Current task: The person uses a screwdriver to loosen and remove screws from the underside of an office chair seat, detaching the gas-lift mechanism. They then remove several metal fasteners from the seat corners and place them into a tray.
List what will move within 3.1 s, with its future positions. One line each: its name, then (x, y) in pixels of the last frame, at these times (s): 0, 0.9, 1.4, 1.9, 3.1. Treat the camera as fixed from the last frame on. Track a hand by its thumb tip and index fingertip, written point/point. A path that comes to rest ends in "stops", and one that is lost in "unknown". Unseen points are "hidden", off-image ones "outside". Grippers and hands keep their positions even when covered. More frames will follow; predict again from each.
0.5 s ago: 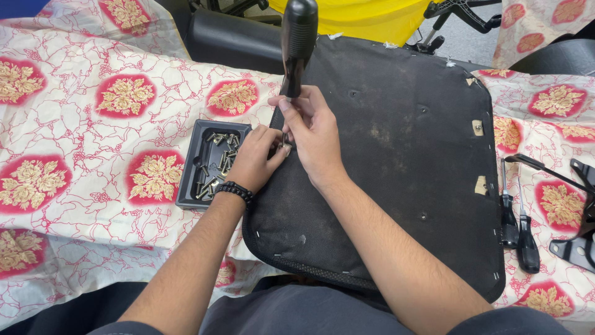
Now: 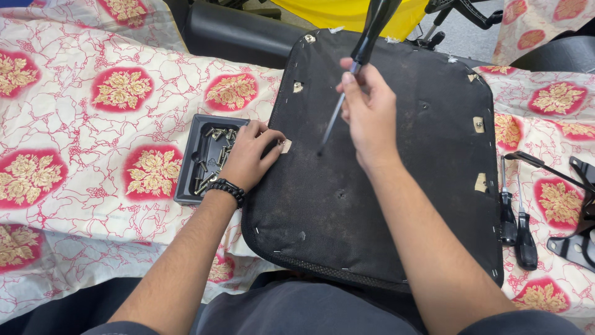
large black-handled screwdriver: (358, 63) (337, 126) stops
left hand: (283, 149)/(278, 137) (266, 153)/(267, 134) stops
right hand: (344, 80)/(340, 70) (275, 147)/(281, 138) (283, 154)/(279, 136) (276, 151)/(278, 135) (276, 154)/(272, 138)

